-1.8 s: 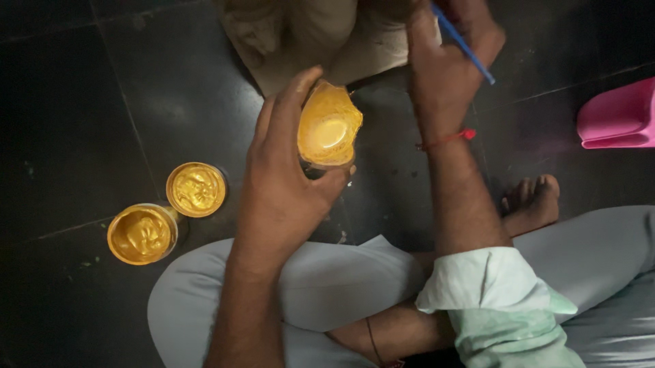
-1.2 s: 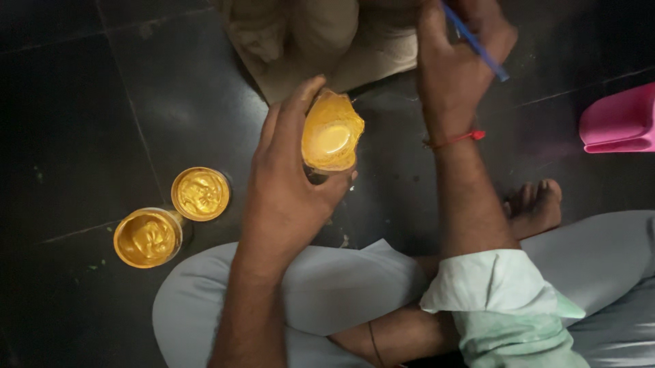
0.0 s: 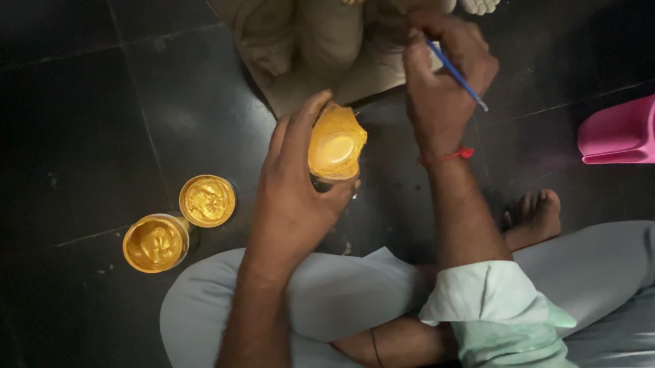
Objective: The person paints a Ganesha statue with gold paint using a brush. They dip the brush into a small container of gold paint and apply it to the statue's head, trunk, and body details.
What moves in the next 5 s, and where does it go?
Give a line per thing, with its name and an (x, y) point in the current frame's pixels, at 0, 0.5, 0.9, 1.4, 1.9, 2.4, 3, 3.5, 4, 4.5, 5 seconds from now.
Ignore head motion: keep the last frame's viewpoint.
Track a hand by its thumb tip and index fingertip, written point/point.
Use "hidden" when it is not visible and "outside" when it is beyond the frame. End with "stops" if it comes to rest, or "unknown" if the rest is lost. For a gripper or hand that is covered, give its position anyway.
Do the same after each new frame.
small cup of gold paint: (337, 143) (336, 144) (336, 144) (340, 144) (340, 144) (339, 142) (335, 144) (332, 142) (332, 146) (325, 150) (327, 149)
blue paintbrush: (446, 62) (441, 59) (423, 69) (424, 66) (428, 68) (409, 78) (420, 52) (416, 42) (438, 143) (382, 145) (381, 143)
left hand: (354, 182)/(326, 93) (354, 182)/(324, 91) (353, 183)/(327, 93) (356, 184)/(331, 92) (357, 181)/(331, 91) (357, 179)/(329, 88) (354, 178)/(325, 90) (350, 178)/(317, 92) (348, 181)/(313, 99) stops
right hand: (418, 31)/(417, 15) (414, 32)/(416, 16) (401, 47)/(401, 31) (404, 46)/(405, 33) (406, 46)/(407, 33) (387, 53)/(388, 40) (393, 24)/(396, 12) (382, 15)/(377, 5) (382, 153)/(376, 133) (330, 164)/(323, 148) (333, 160)/(332, 146)

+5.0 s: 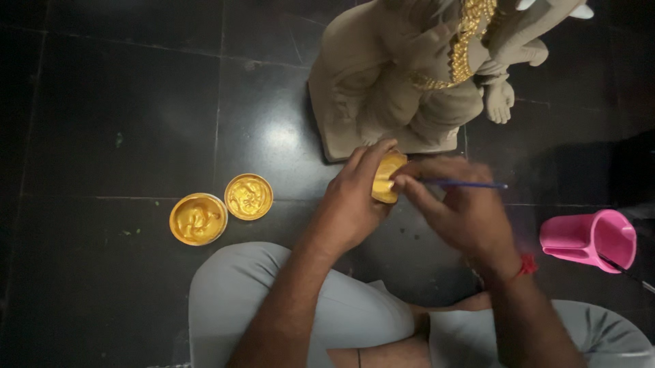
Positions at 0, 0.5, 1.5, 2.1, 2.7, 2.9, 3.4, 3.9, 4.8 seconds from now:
blue paintbrush: (442, 183) (450, 183) (480, 189) (499, 191) (488, 135) (483, 129) (478, 129) (480, 126) (451, 130)
left hand: (392, 207)/(391, 141) (389, 202)/(394, 141) (393, 206)/(389, 138) (390, 205)/(387, 139) (385, 196)/(376, 130) stops
right hand: (403, 185)/(401, 175) (411, 181)/(407, 171) (442, 186)/(434, 175) (461, 180)/(454, 173) (467, 117)/(465, 110) (466, 113)/(463, 107) (458, 109)/(456, 102) (464, 110)/(461, 100) (435, 109)/(436, 99)

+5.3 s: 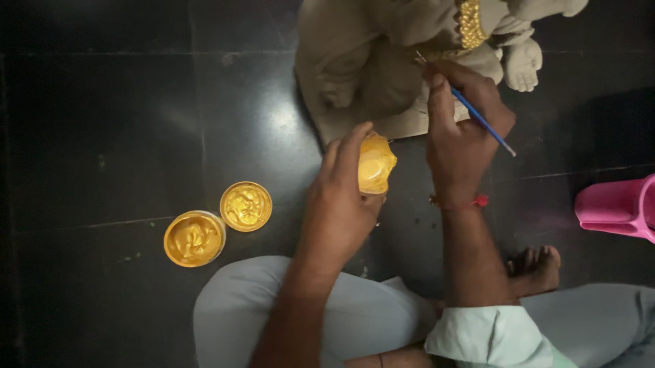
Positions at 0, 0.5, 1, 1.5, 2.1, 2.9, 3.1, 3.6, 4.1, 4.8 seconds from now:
blue paintbrush: (465, 102) (469, 99) (469, 97) (471, 97) (475, 97) (469, 105) (467, 102) (473, 110) (469, 106) (481, 103)
right hand: (438, 78)/(439, 65) (441, 77)/(437, 68) (435, 71)/(432, 68) (439, 76)/(432, 70) (443, 74)/(441, 67) (441, 82)/(440, 73) (439, 78)/(435, 73) (448, 87)/(446, 77) (445, 82)/(438, 79) (445, 83)/(444, 81)

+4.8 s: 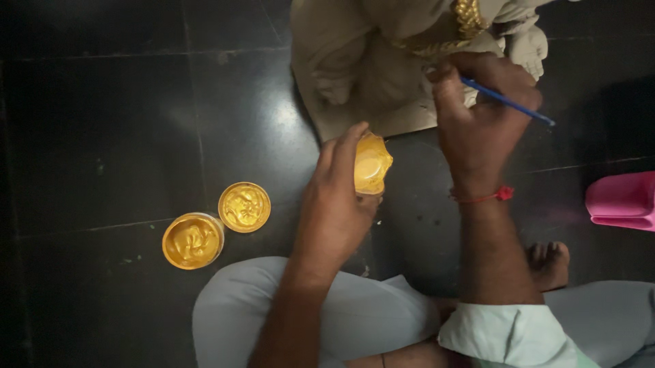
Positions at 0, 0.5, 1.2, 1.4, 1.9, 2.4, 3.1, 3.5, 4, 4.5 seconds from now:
blue paintbrush: (485, 90) (487, 89) (556, 108) (535, 115) (511, 104) (464, 111) (440, 129) (430, 124) (449, 122) (446, 113)
right hand: (446, 70)/(445, 68) (449, 74)/(444, 67) (531, 78)/(530, 74) (522, 96)/(520, 90) (488, 79)/(483, 78) (446, 89)/(447, 76) (432, 98)/(437, 87) (418, 94)/(422, 87) (435, 93)/(439, 82) (429, 85)/(431, 75)

